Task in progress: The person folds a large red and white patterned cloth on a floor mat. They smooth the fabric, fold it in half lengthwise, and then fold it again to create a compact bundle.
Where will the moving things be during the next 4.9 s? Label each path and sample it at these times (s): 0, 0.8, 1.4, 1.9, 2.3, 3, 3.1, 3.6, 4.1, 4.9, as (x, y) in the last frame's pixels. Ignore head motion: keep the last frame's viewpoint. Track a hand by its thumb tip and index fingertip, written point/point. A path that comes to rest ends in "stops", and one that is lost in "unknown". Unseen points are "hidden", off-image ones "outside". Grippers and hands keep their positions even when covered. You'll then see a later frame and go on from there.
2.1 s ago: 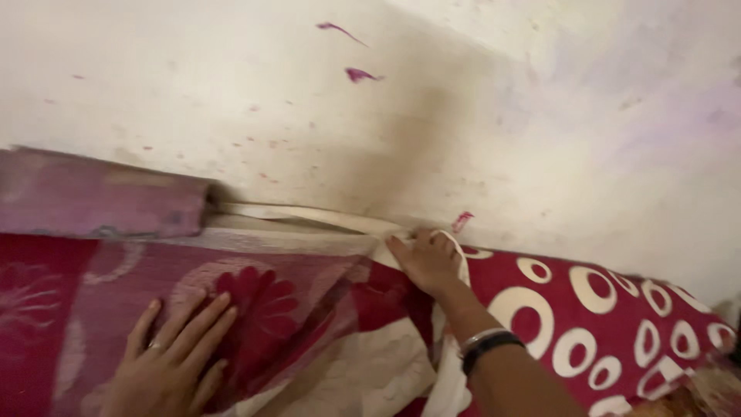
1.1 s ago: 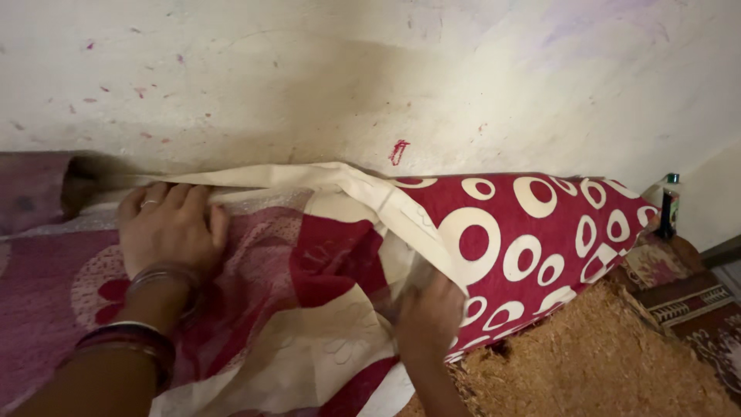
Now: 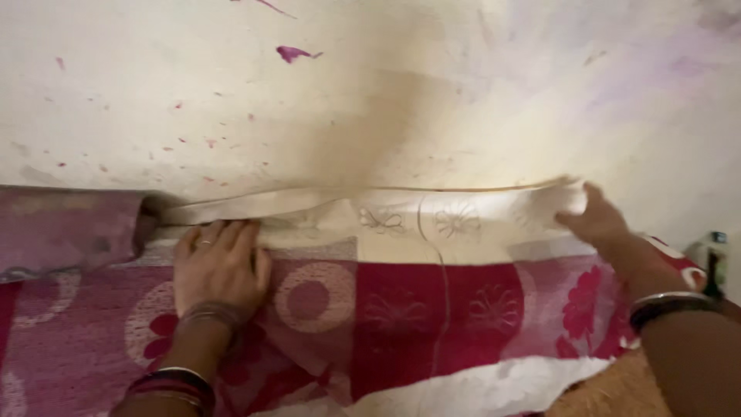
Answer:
red and white floral patchwork cloth: (353, 307) (346, 314) (344, 305) (347, 298) (345, 287) (334, 285) (329, 285) (326, 289) (337, 288) (332, 310)
left hand: (264, 245)/(252, 217) (242, 244)/(234, 221) (236, 246)/(230, 226) (237, 245)/(227, 224) (239, 243)/(229, 206) (236, 219)/(221, 218) (237, 216)/(226, 209) (243, 216)/(232, 214) (248, 205)/(237, 202) (246, 216)/(236, 213)
right hand: (558, 214)/(587, 183) (468, 229)/(470, 223) (421, 244)/(431, 223) (400, 233)/(410, 229) (401, 231)/(405, 230) (404, 215)/(412, 216) (407, 211)/(410, 215) (395, 218)/(400, 210) (384, 209)/(391, 212) (354, 223)/(357, 221)

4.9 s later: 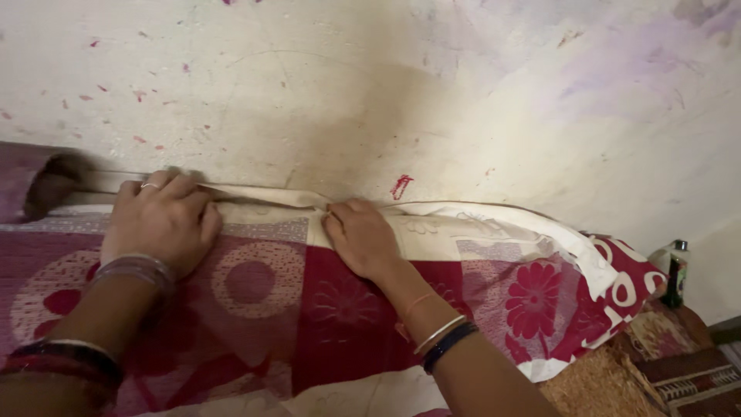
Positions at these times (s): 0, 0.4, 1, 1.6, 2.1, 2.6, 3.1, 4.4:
red and white floral patchwork cloth: (307, 301) (312, 301) (297, 290) (298, 305) (314, 312) (318, 315) (316, 317) (303, 318)
left hand: (217, 204)/(206, 201) (230, 210)/(218, 208) (237, 220)/(235, 195) (264, 219)/(251, 214) (288, 237)/(273, 236) (290, 243)/(281, 244) (305, 240)/(295, 242) (301, 239)/(297, 250)
right hand: (330, 214)/(332, 213) (320, 213)/(339, 235) (321, 213)/(322, 210) (324, 212)/(325, 214) (326, 221)/(330, 228) (325, 219)/(329, 225) (323, 222)/(327, 226) (325, 216)/(328, 220)

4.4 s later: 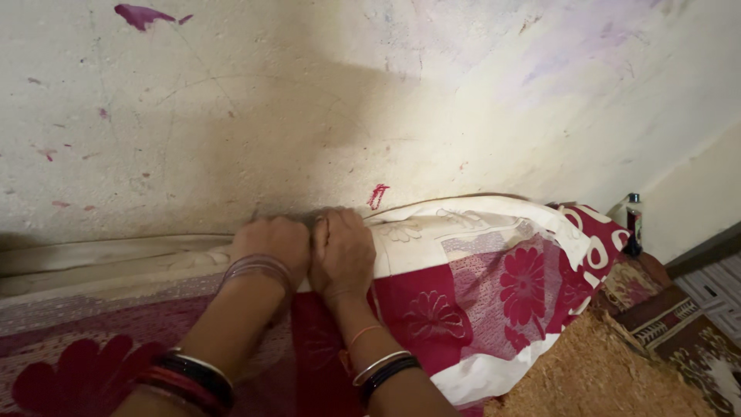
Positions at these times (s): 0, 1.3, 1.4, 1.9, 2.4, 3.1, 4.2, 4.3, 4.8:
red and white floral patchwork cloth: (303, 330) (306, 323) (306, 322) (304, 321) (305, 315) (306, 311) (308, 300) (305, 298) (299, 295)
left hand: (295, 244)/(290, 255) (303, 238)/(299, 239) (304, 233)/(301, 237) (305, 227)/(280, 229) (256, 224)/(237, 231) (193, 234)/(161, 216) (124, 205)/(86, 232) (111, 200)/(82, 234) (55, 194)/(52, 191)
right hand: (322, 219)/(324, 221) (328, 211)/(329, 221) (328, 212)/(328, 218) (334, 210)/(334, 218) (339, 206)/(338, 215) (346, 206)/(345, 208) (340, 196)/(339, 206) (339, 196)/(338, 204) (335, 199)/(335, 207)

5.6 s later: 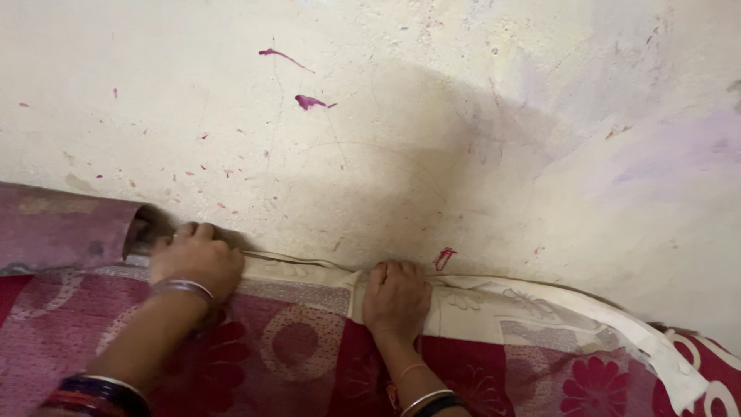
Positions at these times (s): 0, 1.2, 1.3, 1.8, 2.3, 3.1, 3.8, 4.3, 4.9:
red and white floral patchwork cloth: (342, 347) (341, 362) (343, 362) (347, 361) (346, 363) (357, 378) (366, 390) (426, 388) (429, 379)
left hand: (230, 280)/(213, 274) (325, 277)/(311, 274) (328, 277)/(317, 269) (330, 281)/(313, 286) (346, 285)/(334, 280) (351, 308)/(346, 312) (349, 304)/(339, 309) (366, 308)/(345, 312) (372, 290)/(354, 294)
right hand: (382, 265)/(383, 274) (380, 272)/(380, 280) (379, 273)/(380, 281) (378, 274)/(377, 283) (375, 278)/(375, 289) (379, 291)/(382, 300) (372, 297)/(376, 304) (477, 322)/(474, 312) (482, 303)/(481, 303)

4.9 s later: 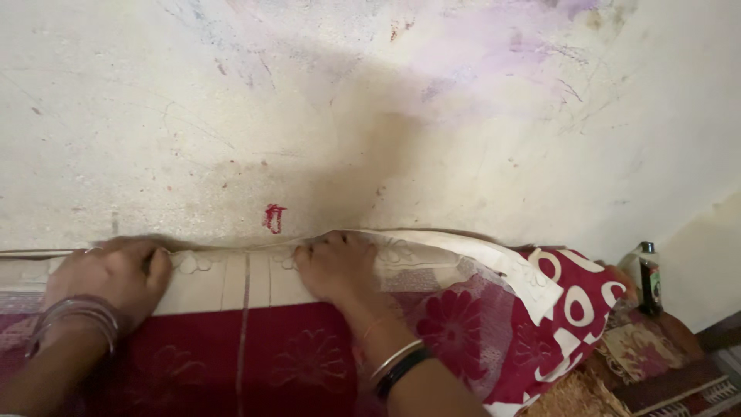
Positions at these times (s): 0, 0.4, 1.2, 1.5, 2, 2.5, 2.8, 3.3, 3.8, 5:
red and white floral patchwork cloth: (249, 342) (243, 341) (254, 346) (259, 343) (260, 340) (310, 343) (347, 340) (381, 330) (372, 331) (375, 335)
left hand: (160, 253)/(150, 262) (161, 252)/(147, 263) (168, 265)/(156, 270) (180, 266)/(169, 264) (175, 269)/(160, 273) (311, 287)/(297, 284) (318, 284)/(303, 297) (310, 281)/(302, 280) (321, 278)/(307, 282) (355, 279)/(352, 260)
right hand: (303, 247)/(317, 247) (293, 246)/(297, 246) (268, 262)/(287, 258) (342, 259)/(347, 255) (331, 254)/(339, 247) (334, 264)/(345, 259) (338, 276)/(345, 274) (375, 266)/(385, 240) (364, 272)/(369, 275) (390, 273)/(390, 268)

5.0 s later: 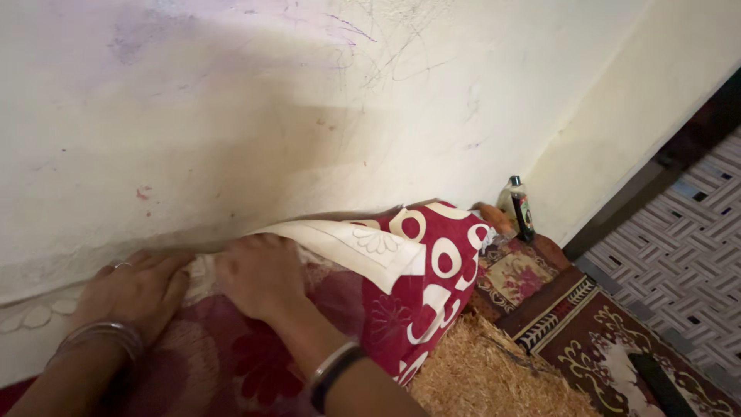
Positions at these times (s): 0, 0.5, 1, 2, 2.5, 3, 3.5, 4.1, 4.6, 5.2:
red and white floral patchwork cloth: (220, 336) (238, 319) (249, 316) (249, 318) (236, 328) (247, 338) (268, 330) (274, 320) (266, 321) (268, 331)
left hand: (183, 275)/(186, 251) (186, 277)/(180, 257) (276, 278)/(244, 238) (272, 264)/(240, 228) (280, 267)/(249, 238) (293, 263)/(265, 236) (293, 264)/(264, 252) (295, 266)/(274, 240) (297, 257)/(274, 247) (287, 257)/(270, 256)
right hand: (226, 260)/(237, 253) (298, 243)/(294, 233) (303, 218)/(303, 220) (394, 273)/(393, 282) (407, 228)/(410, 239) (409, 223)/(413, 233) (336, 234)/(330, 228) (329, 229)/(334, 235) (327, 225)/(334, 232) (303, 238)/(304, 243)

